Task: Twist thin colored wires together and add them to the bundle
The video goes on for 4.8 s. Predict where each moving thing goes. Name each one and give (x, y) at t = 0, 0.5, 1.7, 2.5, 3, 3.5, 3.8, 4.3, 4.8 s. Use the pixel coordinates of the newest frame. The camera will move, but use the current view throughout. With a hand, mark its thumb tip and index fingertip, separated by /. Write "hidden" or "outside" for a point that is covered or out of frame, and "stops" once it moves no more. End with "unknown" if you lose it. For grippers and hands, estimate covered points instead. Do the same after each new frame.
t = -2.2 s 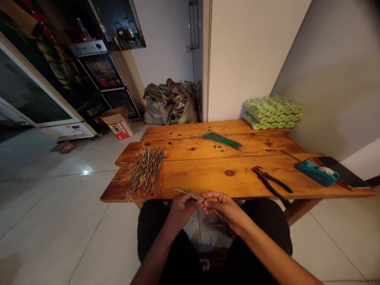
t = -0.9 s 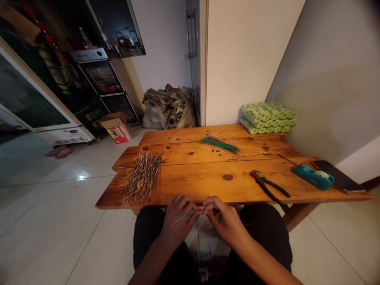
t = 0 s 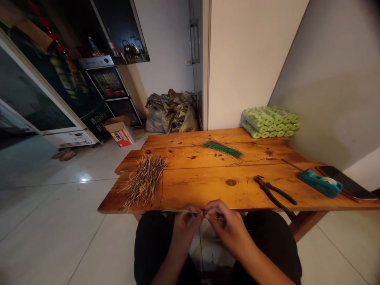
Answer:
bunch of thin green and yellowish wires: (200, 212) (203, 214) (195, 230) (193, 216) (190, 230) (187, 276) (183, 270) (181, 262) (179, 245)
left hand: (202, 213)/(201, 215) (203, 214)/(207, 211) (198, 219)/(203, 222) (196, 208)/(201, 207) (200, 223)/(203, 223) (195, 238)/(202, 248) (194, 235)/(204, 238) (187, 227)/(197, 230) (193, 223)/(198, 221)
right hand: (208, 215)/(205, 212) (209, 210)/(208, 202) (205, 228)/(207, 223) (209, 207)/(211, 198) (220, 234)/(224, 237) (210, 242)/(216, 245) (209, 245)/(212, 245) (208, 224)/(206, 235) (210, 224)/(202, 222)

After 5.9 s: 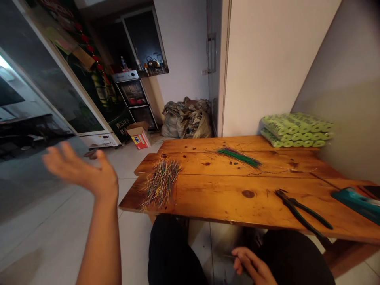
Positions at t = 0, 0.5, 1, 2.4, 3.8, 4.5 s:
bunch of thin white and orange wires: (271, 174) (271, 174) (271, 174) (266, 169) (252, 196) (258, 203)
left hand: (119, 158)/(86, 149) (200, 195)/(194, 181) (200, 201)/(199, 188) (199, 202)/(199, 193) (246, 205)/(247, 202) (239, 205)/(241, 205)

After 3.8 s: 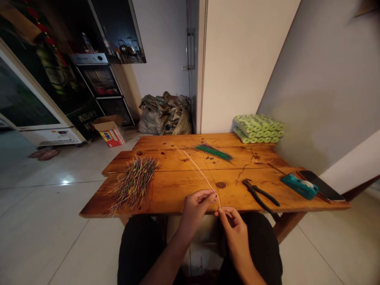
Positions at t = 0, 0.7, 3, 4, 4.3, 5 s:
bunch of thin white and orange wires: (209, 185) (210, 192) (181, 201) (186, 197) (182, 194) (182, 203)
left hand: (215, 195)/(216, 193) (208, 196)/(210, 196) (184, 193)/(185, 209) (190, 191)/(196, 193) (185, 186)/(190, 186) (190, 194)/(196, 191)

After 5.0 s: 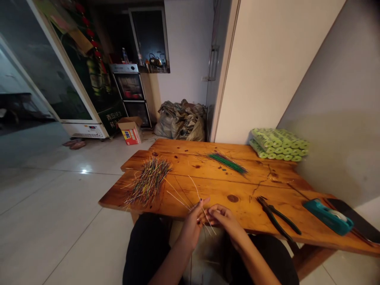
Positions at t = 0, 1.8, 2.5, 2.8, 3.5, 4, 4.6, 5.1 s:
bunch of thin white and orange wires: (200, 207) (198, 217) (202, 214) (202, 212) (204, 213) (191, 213) (190, 214) (195, 219)
left hand: (203, 201)/(208, 199) (207, 208)/(211, 203) (204, 212)/(205, 213) (201, 209)/(203, 208) (210, 217)/(211, 216) (192, 213)/(193, 211) (194, 214)/(194, 213) (196, 215)/(200, 217)
right hand: (209, 209)/(210, 213) (202, 222)/(203, 235) (217, 226)/(209, 235) (224, 224)/(214, 225) (224, 221)/(220, 218) (244, 208)/(247, 200) (241, 215)/(241, 208) (228, 228)/(224, 228)

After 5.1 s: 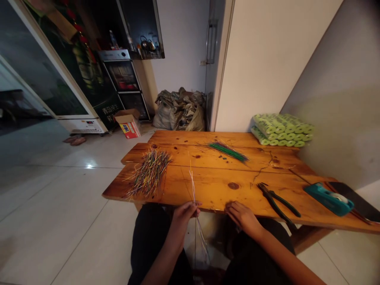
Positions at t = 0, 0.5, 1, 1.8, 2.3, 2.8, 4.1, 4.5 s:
bunch of thin white and orange wires: (195, 207) (201, 210) (206, 210) (212, 217) (214, 228) (212, 226) (209, 218) (208, 218)
left hand: (196, 204)/(200, 205) (203, 207)/(207, 208) (208, 214)/(198, 209) (211, 213)/(213, 210) (214, 241)/(213, 231) (216, 228)/(210, 227) (210, 222)/(209, 216) (210, 215)/(208, 220)
right hand: (228, 214)/(224, 214) (223, 204)/(224, 204) (212, 206)/(211, 209) (213, 220)/(216, 219) (215, 227)/(217, 225) (217, 223)/(218, 224) (216, 220)/(214, 222) (216, 226)/(207, 225)

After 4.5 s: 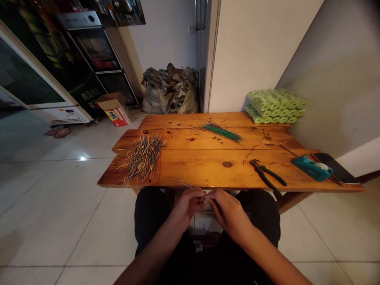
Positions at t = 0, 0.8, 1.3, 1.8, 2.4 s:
left hand: (205, 192)/(203, 196) (206, 195)/(205, 198) (208, 198)/(207, 203) (203, 199)/(206, 200) (201, 194)/(202, 198)
right hand: (211, 201)/(203, 200) (215, 204)/(205, 201) (211, 200)/(212, 201) (210, 197)/(208, 192) (211, 202)/(212, 189)

